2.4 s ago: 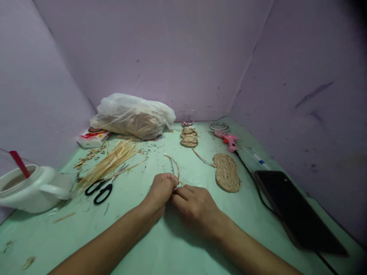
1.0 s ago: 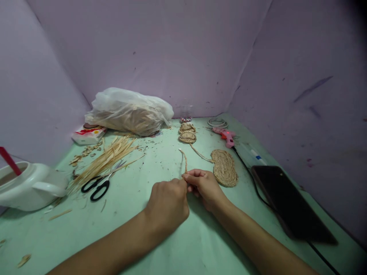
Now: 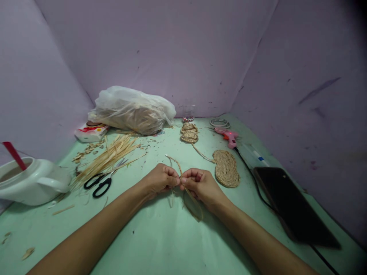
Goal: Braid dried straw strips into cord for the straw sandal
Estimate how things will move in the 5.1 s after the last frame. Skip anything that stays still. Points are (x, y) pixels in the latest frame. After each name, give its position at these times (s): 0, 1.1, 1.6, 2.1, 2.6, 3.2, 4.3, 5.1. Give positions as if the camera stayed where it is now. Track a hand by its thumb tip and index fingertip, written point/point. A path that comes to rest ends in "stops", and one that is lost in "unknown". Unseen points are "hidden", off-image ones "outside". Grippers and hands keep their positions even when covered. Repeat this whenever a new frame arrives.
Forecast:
braided straw cord: (181, 174) (179, 172) (196, 179) (197, 181) (199, 183) (200, 187) (190, 174) (184, 172)
left hand: (181, 182)/(179, 185) (180, 181)/(179, 182) (186, 200)/(185, 204) (182, 210)/(181, 212) (185, 214)/(185, 220) (187, 217)/(185, 223) (188, 191)/(185, 194) (186, 181)/(184, 186)
right hand: (179, 180)/(182, 181) (181, 180)/(182, 187) (192, 166)/(190, 165) (197, 160)/(197, 163) (193, 160)/(192, 165) (196, 159)/(196, 165) (200, 151)/(191, 158) (184, 176)/(184, 180)

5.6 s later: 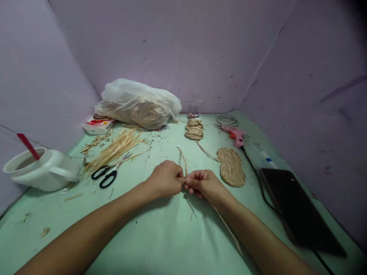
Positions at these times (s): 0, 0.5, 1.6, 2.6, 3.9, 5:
left hand: (182, 180)/(179, 187) (182, 177)/(181, 185) (188, 178)/(188, 179) (183, 179)/(182, 178) (186, 178)/(186, 179) (191, 194)/(193, 194)
right hand: (185, 180)/(187, 183) (185, 176)/(187, 178) (185, 174)/(188, 177) (187, 177)/(189, 184) (183, 175)/(185, 178) (188, 173)/(190, 176)

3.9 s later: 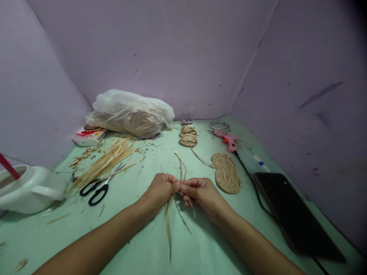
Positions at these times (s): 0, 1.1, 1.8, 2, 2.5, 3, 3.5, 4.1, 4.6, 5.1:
braided straw cord: (184, 178) (185, 178) (180, 181) (180, 180) (178, 181) (184, 181) (205, 193) (205, 207) (205, 191) (183, 178)
left hand: (181, 189)/(181, 190) (186, 207)/(189, 206) (178, 192)/(179, 194) (177, 189)/(180, 191) (178, 188)/(176, 188) (180, 189)/(179, 192) (188, 215)/(187, 224) (185, 255)/(185, 254) (188, 218)/(185, 223) (185, 194)/(181, 199)
right hand: (177, 187)/(180, 189) (183, 184)/(185, 187) (180, 188)/(179, 192) (183, 188)/(180, 192) (181, 193)/(177, 196) (193, 171)/(190, 178) (206, 161)/(202, 163) (198, 171)/(198, 176) (205, 161)/(201, 163) (181, 185)/(183, 190)

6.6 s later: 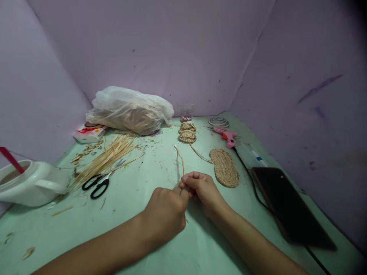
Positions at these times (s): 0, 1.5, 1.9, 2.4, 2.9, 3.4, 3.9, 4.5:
braided straw cord: (183, 171) (208, 144) (197, 141) (189, 148) (189, 148) (185, 152) (185, 151) (220, 206)
woven straw sandal with straps: (187, 133) (187, 133) (187, 133) (187, 133) (187, 133) (187, 133) (187, 133) (184, 170)
left hand: (183, 206)/(187, 204) (161, 161)/(164, 164) (176, 152)/(180, 154) (165, 152)/(173, 150) (167, 150)/(171, 149) (170, 152)/(173, 153) (172, 153)/(173, 154) (183, 178)/(183, 173)
right hand: (184, 181)/(183, 181) (225, 155)/(222, 161) (209, 147)/(209, 150) (200, 155)/(204, 159) (201, 156)/(203, 161) (198, 161)/(196, 165) (197, 162)/(196, 165) (220, 222)/(221, 231)

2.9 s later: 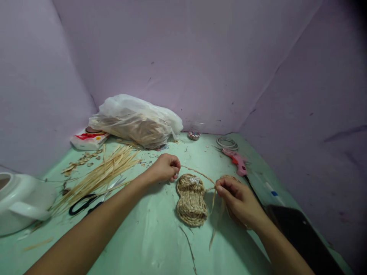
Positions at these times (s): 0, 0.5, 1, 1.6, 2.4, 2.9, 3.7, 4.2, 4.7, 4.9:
braided straw cord: (201, 174) (195, 176) (195, 175) outside hidden hidden (203, 195) (188, 205) (186, 204) (185, 202)
woven straw sandal with straps: (191, 199) (191, 199) (191, 199) (196, 201) (192, 156) stops
left hand: (175, 172)/(180, 171) (178, 175)/(180, 176) (180, 176)/(181, 176) (197, 217)/(196, 208) (227, 222)/(229, 215) unknown
right hand: (217, 187)/(217, 193) (209, 190)/(207, 194) (208, 190)/(206, 193) outside (223, 245)/(224, 255) outside (202, 203)/(206, 213) (189, 215)/(191, 222) stops

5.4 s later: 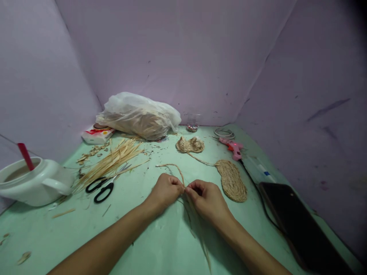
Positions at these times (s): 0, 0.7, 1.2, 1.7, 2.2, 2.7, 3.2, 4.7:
braided straw cord: (182, 179) (181, 175) (198, 186) (198, 182) (187, 177) (187, 177) (188, 175) (184, 179)
left hand: (182, 191)/(183, 194) (182, 189)/(182, 188) (191, 202)/(190, 207) (195, 200)/(188, 205) (185, 191)/(184, 196) (181, 188)/(179, 194) (183, 188)/(181, 195) (183, 190)/(183, 190)
right hand: (188, 189)/(187, 194) (185, 196)/(183, 200) (196, 177)/(197, 185) (195, 175)/(197, 179) (184, 189)/(186, 198) (188, 189)/(187, 193) (188, 187)/(190, 191) (187, 191)/(184, 196)

